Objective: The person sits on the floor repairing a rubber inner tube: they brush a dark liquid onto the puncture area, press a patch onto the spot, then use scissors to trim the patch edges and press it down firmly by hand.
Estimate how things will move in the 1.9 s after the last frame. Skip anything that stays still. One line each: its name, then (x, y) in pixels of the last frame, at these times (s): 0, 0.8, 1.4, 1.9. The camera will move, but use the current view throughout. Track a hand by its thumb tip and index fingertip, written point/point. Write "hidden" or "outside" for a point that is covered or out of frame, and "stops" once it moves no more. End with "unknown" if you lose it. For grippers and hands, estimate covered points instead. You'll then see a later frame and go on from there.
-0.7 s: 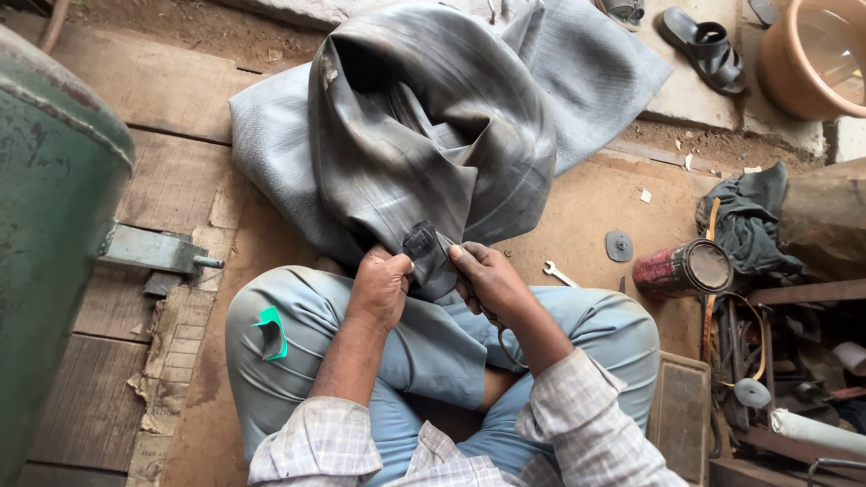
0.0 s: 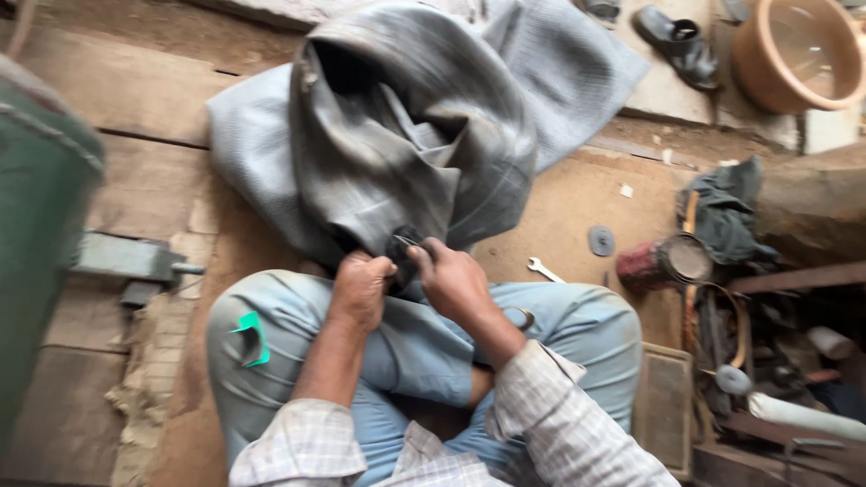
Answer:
grey rubber inner tube: (410, 138) (382, 141) stops
metal scissors: (467, 287) (717, 327) (715, 382) hidden
left hand: (392, 265)/(392, 263) (394, 319)/(378, 271) (456, 314)/(455, 286) (687, 392)/(692, 344)
right hand: (414, 248)/(422, 252) (708, 331)/(722, 325) (623, 367)/(678, 333) (705, 381)/(713, 373)

